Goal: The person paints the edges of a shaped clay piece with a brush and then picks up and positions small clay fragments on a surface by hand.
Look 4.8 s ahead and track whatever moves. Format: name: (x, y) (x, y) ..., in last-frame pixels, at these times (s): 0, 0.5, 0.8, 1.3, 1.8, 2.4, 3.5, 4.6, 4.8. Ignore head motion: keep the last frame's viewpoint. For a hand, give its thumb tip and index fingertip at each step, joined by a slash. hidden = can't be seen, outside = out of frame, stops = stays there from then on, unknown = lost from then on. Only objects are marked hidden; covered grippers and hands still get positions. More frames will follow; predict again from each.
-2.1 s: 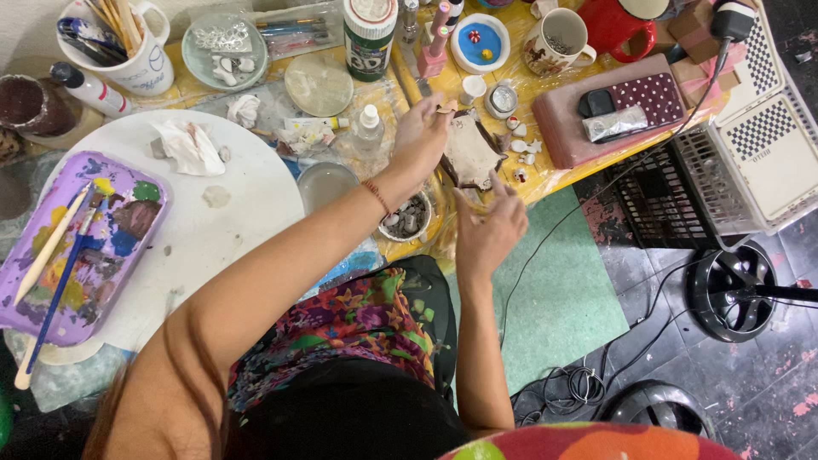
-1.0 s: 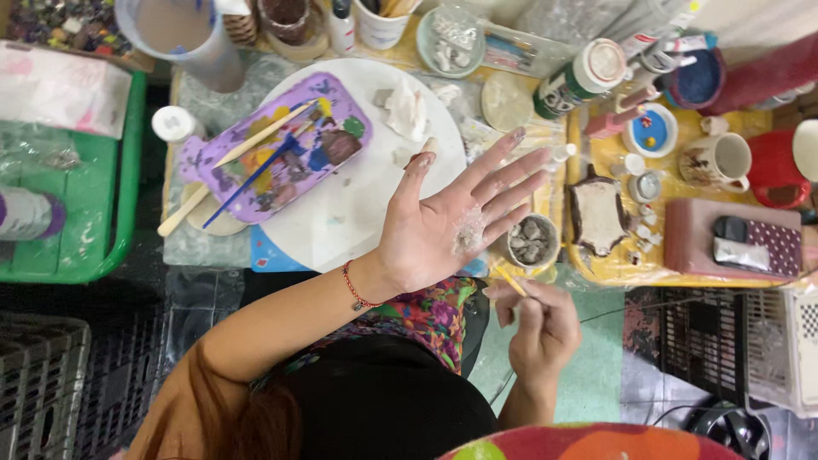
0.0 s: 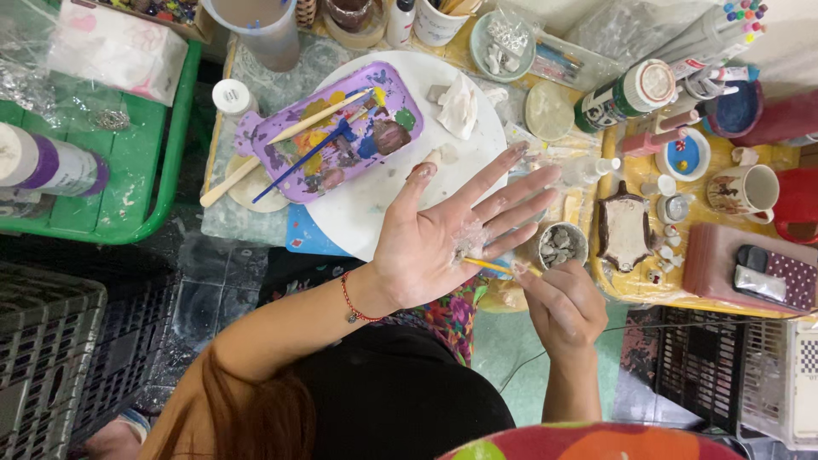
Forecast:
thin yellow paintbrush: (498, 268) (473, 262) (454, 252) (436, 270) (397, 212) (376, 207) (380, 275) (299, 296) (299, 296)
left hand: (430, 155)/(526, 147) (405, 165)/(498, 153) (375, 164)/(471, 138) (334, 156)/(434, 117) (350, 194)/(345, 163) (365, 207)/(345, 211) (364, 274)/(378, 241) (236, 267)/(245, 243) (215, 272)/(229, 249)
right hand: (520, 270)/(527, 274) (507, 261)/(509, 266) (495, 252)/(494, 257) (474, 268)/(485, 279) (434, 219)/(435, 212) (416, 209)/(416, 204) (435, 264)/(432, 255) (404, 240)/(415, 206) (322, 224)/(319, 191)

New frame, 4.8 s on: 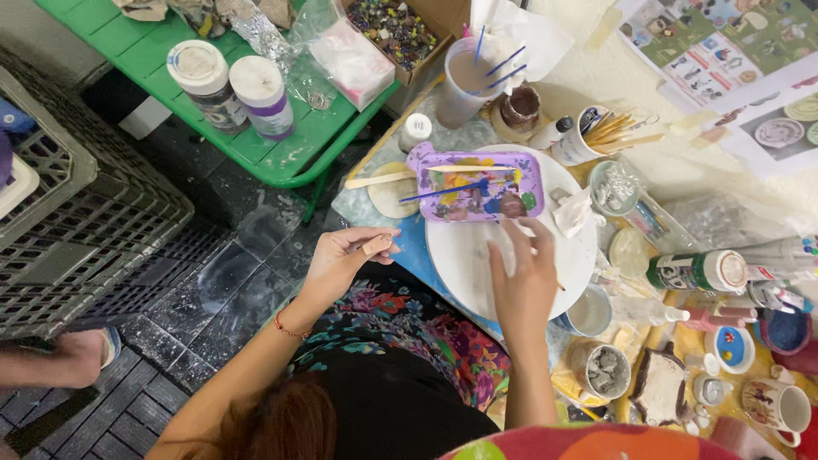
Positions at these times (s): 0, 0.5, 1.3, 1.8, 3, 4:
purple paint palette: (479, 185) (459, 201) (350, 152) (263, 61) (265, 64) (263, 74)
pair of blue and cream paintbrushes: (460, 180) (437, 199) (329, 155) (245, 73) (247, 96) outside
left hand: (385, 241)/(395, 232) (362, 229)/(374, 222) (231, 161)/(268, 176) (184, 102)/(209, 132) (217, 119)/(246, 126) (229, 177)/(225, 151)
right hand: (490, 245)/(505, 221) (459, 247)/(458, 235) (371, 200)/(364, 186) (286, 97)/(278, 82) (229, 88)/(206, 72) (372, 10)/outside

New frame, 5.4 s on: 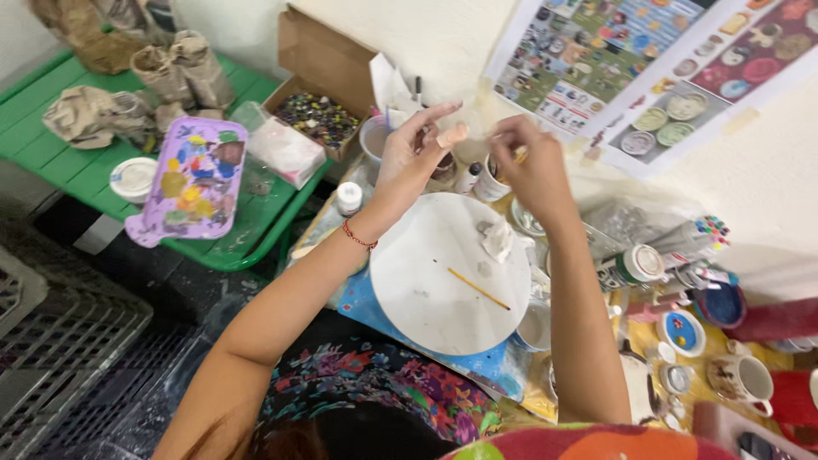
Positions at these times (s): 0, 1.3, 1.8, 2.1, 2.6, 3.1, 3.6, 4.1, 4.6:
small grey clay piece: hidden (551, 289) (585, 253) (603, 224) (533, 163) (530, 144) (522, 143) (521, 134) (512, 141)
left hand: (459, 134)/(460, 110) (557, 283)/(571, 269) (555, 213)/(571, 196) (562, 170)/(582, 171) (511, 97)/(576, 87) (499, 82)/(563, 80) (464, 40)/(554, 30) (438, 37)/(536, 31) (434, 42)/(518, 44)
right hand: (495, 143)/(498, 137) (550, 296)/(566, 286) (596, 259)/(600, 257) (612, 224)/(612, 224) (536, 174)/(535, 151) (536, 148)/(533, 133) (528, 148)/(538, 134) (527, 138)/(535, 123) (513, 144)/(525, 132)

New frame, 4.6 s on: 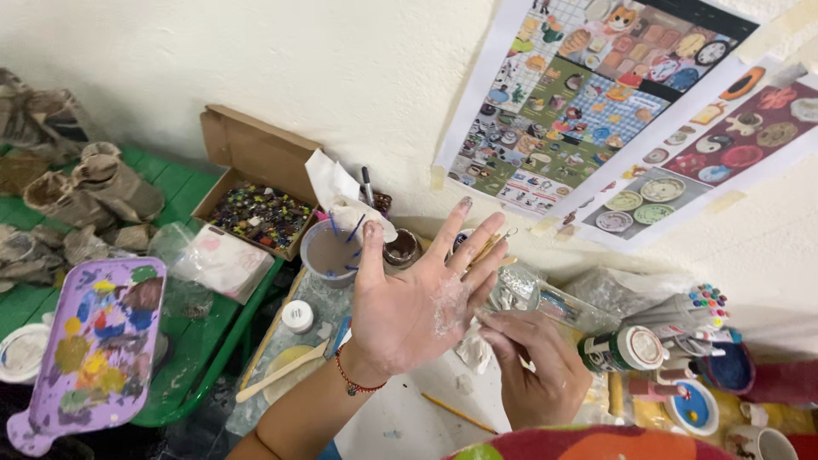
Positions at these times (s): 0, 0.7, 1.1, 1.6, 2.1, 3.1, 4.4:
small grey clay piece: (481, 325) (493, 305) (498, 308) (478, 308) (476, 315) (477, 316) hidden
left hand: (365, 216)/(471, 203) (437, 235)/(504, 219) (439, 238)/(503, 217) (443, 237)/(504, 220) (443, 239)/(505, 224) (442, 237)/(517, 223) (480, 260)/(561, 260)
right hand: (482, 326)/(495, 314) (500, 317)/(513, 308) (509, 320)/(511, 297) (486, 319)/(492, 303) (485, 319)/(502, 309) (492, 321)/(497, 314) (514, 342)/(525, 325)

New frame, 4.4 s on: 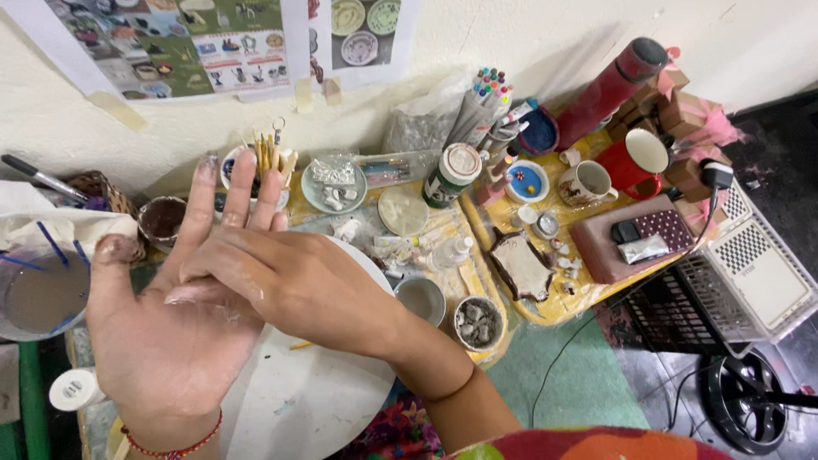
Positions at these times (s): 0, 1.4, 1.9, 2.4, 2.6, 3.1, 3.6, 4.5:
small grey clay piece: hidden hidden hidden hidden hidden (170, 303) (187, 287) (218, 258)
left hand: (109, 233)/(216, 163) (95, 235)/(195, 159) (97, 236)/(179, 161) (151, 239)/(194, 176) (148, 236)/(171, 215) (103, 240)/(169, 166) (198, 210)/(225, 172) (130, 244)/(195, 181)
right hand: (211, 301)/(205, 277) (197, 323)/(206, 283) (225, 303)/(175, 277) (209, 312)/(207, 279) (213, 300)/(195, 268) (205, 322)/(193, 292) (276, 278)/(249, 259) (226, 258)/(226, 239)

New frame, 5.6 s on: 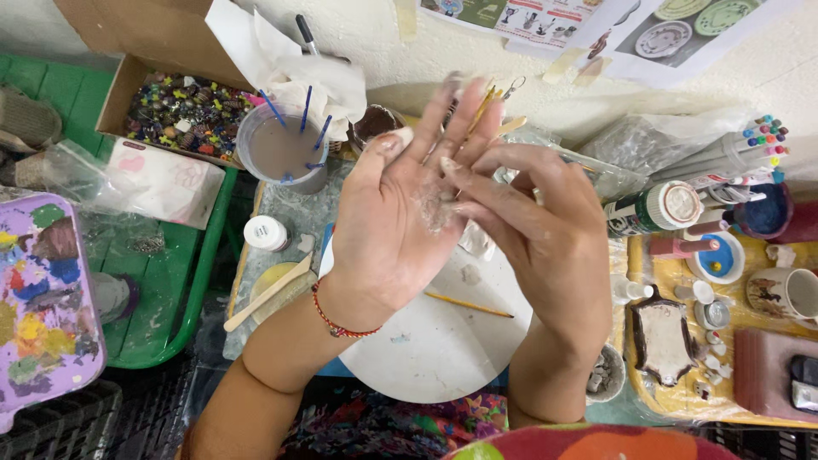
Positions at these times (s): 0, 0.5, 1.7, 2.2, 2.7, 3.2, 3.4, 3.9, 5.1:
crumpled white tissue: (477, 239) (486, 231) (547, 201) stops
small grey clay piece: (447, 198) hidden (516, 240) (533, 259) (579, 275) (605, 285) (605, 288) (628, 289) hidden
left hand: (398, 134)/(453, 81) (424, 125)/(420, 162) (452, 136)/(465, 136) (462, 139)/(476, 136) (492, 153)/(537, 143) (555, 241)/(585, 232) (535, 284)/(577, 254) (505, 278)/(535, 256) (487, 279)/(511, 260)
right hand: (458, 211)/(458, 168) (484, 244)/(501, 214) (517, 244)/(519, 235) (542, 263)/(542, 256) (591, 288)/(578, 278) (609, 295)/(609, 278) (611, 298)/(610, 280) (641, 300)/(638, 288) (548, 257)/(549, 249)

